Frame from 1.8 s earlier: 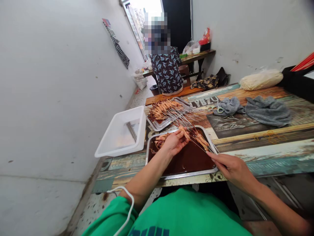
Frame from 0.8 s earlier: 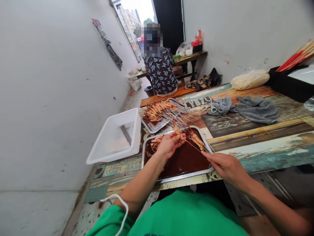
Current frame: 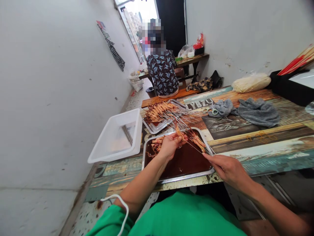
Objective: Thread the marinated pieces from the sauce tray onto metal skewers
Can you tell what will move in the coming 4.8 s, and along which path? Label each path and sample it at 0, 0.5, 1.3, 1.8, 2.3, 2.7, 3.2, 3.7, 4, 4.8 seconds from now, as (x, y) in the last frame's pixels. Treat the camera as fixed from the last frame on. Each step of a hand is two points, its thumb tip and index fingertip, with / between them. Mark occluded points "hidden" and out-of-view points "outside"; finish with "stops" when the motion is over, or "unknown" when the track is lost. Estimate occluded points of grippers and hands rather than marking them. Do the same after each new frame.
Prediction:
metal skewer: (194, 147) (196, 147) (199, 147) (199, 149) (200, 150) (201, 151) (201, 152) (203, 158) (203, 158) hidden
marinated orange meat strip: (180, 134) (181, 134) (187, 138) (189, 141) (192, 143) (193, 145) (193, 145) (191, 145) (192, 146) hidden
left hand: (184, 136)/(184, 135) (186, 137)/(185, 136) (192, 139)/(192, 140) (184, 136)/(185, 136) (187, 137)/(189, 138) (188, 139)/(191, 139) (188, 139)/(191, 139) (187, 138)/(189, 139) (189, 139)/(189, 141) (170, 144)/(172, 142)
right hand: (212, 161)/(203, 154) (213, 160)/(203, 154) (213, 160)/(202, 152) (212, 160)/(202, 152) (212, 160)/(202, 152) (211, 160)/(204, 155) (211, 160)/(204, 155) (216, 157)/(215, 159) (214, 159)/(218, 163) (213, 158)/(211, 157)

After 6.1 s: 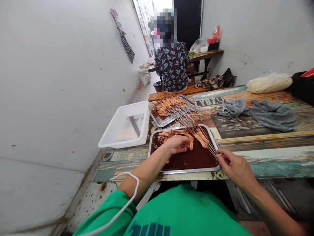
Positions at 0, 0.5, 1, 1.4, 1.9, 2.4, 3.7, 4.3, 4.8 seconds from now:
metal skewer: (212, 149) (211, 148) (209, 145) (205, 143) stops
marinated orange meat strip: (190, 141) (196, 139) (194, 133) (188, 127) (188, 126) (188, 126) (193, 127) (192, 127) (187, 123)
left hand: (192, 142)/(190, 142) (199, 140)/(197, 138) (193, 134)/(193, 131) (188, 128)/(189, 124) (190, 127)/(189, 124) (191, 127)/(190, 124) (196, 128)/(195, 127) (194, 128)/(194, 128) (189, 123)/(189, 121)
right hand: (219, 156)/(215, 154) (219, 157)/(214, 152) (219, 158)/(212, 148) (219, 160)/(209, 150) (218, 159)/(210, 150) (219, 159)/(211, 150) (221, 159)/(211, 150) stops

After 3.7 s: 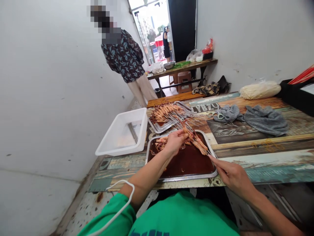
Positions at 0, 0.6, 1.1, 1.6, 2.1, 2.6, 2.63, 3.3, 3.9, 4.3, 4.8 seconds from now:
marinated orange meat strip: (188, 133) (188, 134) (183, 129) (187, 132) (188, 133) stops
left hand: (191, 134)/(191, 133) (190, 134)/(190, 134) (185, 129)/(185, 128) (189, 133)/(189, 132) (190, 135)/(191, 133) (192, 135)/(191, 134) (191, 135)/(191, 134) (191, 135)/(192, 134) (193, 136)/(192, 136) stops

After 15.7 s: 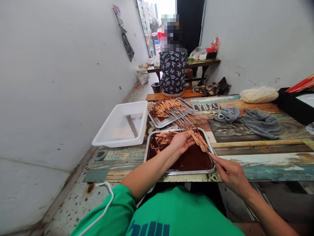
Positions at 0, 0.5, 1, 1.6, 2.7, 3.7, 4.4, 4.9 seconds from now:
metal skewer: (206, 149) (206, 150) (206, 151) (207, 151) (206, 151) (205, 151) (207, 153) (209, 155)
marinated orange meat strip: (194, 137) (194, 137) (195, 138) (196, 138) (196, 138) (198, 141) (200, 145) (202, 146)
left hand: (191, 133)/(194, 133) (190, 132)/(192, 132) (192, 132)/(194, 133) (194, 133)/(196, 134) (192, 133)/(194, 133) (196, 137)/(199, 137) (200, 147)/(204, 144) (201, 147)/(208, 148)

